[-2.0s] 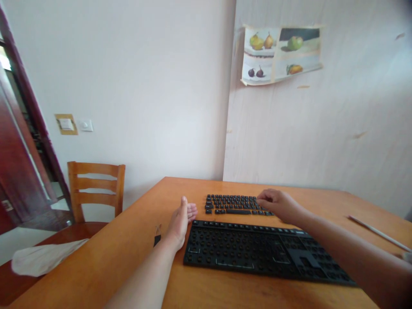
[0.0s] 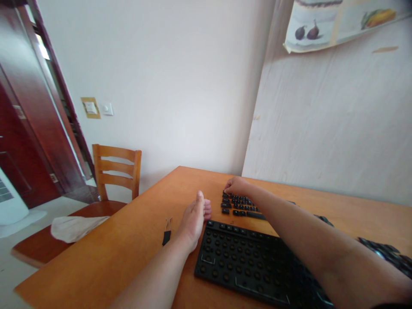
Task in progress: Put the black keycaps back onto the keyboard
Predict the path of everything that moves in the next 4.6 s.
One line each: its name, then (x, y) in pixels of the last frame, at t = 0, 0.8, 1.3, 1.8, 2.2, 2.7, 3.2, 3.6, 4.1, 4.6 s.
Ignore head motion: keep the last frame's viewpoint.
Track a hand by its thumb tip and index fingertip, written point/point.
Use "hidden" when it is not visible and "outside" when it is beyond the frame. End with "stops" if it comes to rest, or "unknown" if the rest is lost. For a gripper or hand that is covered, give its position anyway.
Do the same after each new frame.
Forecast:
black keycap: (225, 192) (224, 190) (212, 223) stops
right hand: (227, 193)/(227, 193) (225, 191)/(229, 195) (216, 224)/(216, 225) (214, 232)/(214, 232) (214, 231)/(214, 231) (213, 231)/(215, 232) (213, 230)/(217, 235) (213, 229)/(217, 235) (213, 228)/(217, 235) (226, 239)/(214, 237)

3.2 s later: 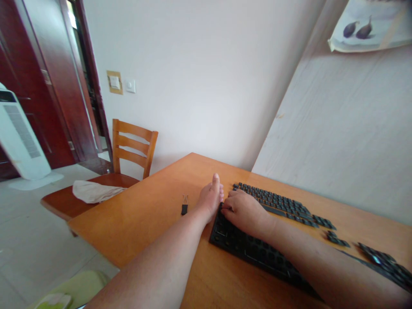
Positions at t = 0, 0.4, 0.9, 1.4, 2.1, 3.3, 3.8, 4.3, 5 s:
black keycap: hidden hidden hidden (241, 184) (241, 184) (241, 183) (240, 183) (240, 183) (237, 192)
right hand: (225, 210)/(228, 215) (225, 209)/(227, 215) (226, 208)/(227, 215) (238, 218)/(225, 216) (237, 220)/(225, 218) (243, 184)/(242, 184) (241, 185)/(241, 184) (241, 185)/(242, 186) (240, 194)/(238, 194)

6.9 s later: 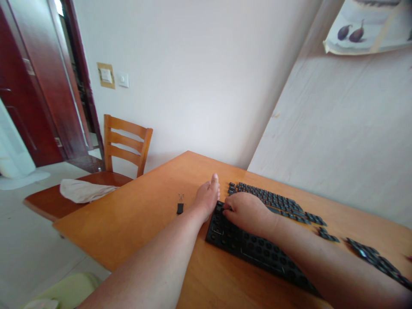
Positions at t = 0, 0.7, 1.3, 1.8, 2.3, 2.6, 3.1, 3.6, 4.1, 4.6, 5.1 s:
right hand: (227, 211)/(228, 214) (227, 210)/(229, 215) (234, 216)/(226, 218) (234, 216)/(225, 219) (233, 217)/(224, 219) (234, 217)/(224, 219) (246, 196)/(240, 198) (248, 185)/(245, 185) (241, 183)/(241, 182) stops

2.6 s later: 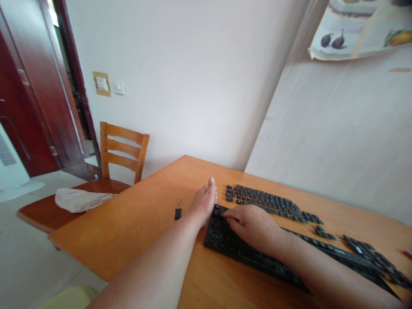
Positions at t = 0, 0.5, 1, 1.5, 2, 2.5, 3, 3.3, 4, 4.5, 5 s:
black keycap: hidden hidden (240, 186) (238, 186) (237, 186) (238, 184) (234, 199) (231, 213) (229, 213) stops
right hand: (231, 220)/(223, 222) (243, 198)/(238, 201) (245, 187)/(243, 187) (238, 186)/(239, 185) (239, 187)/(239, 187) (238, 185)/(240, 187) (237, 202)/(235, 202) (233, 216)/(231, 218) stops

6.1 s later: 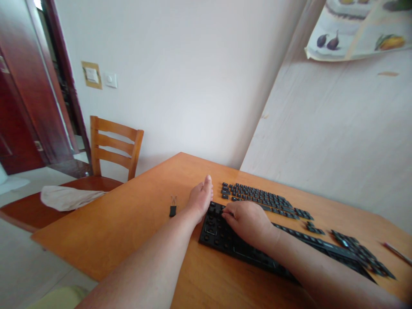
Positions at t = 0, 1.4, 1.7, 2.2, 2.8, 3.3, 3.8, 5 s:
left hand: (210, 176)/(214, 190) (210, 177)/(215, 190) (210, 176)/(214, 190) (210, 177)/(214, 190) (210, 177)/(214, 190) (211, 176)/(214, 189) (210, 177)/(214, 188) (216, 183)/(218, 192)
right hand: (226, 214)/(227, 219) (226, 213)/(229, 220) (226, 213)/(229, 220) (226, 214)/(230, 221) (233, 212)/(229, 217) (232, 220)/(224, 219) (232, 219)/(225, 221) (236, 219)/(224, 218)

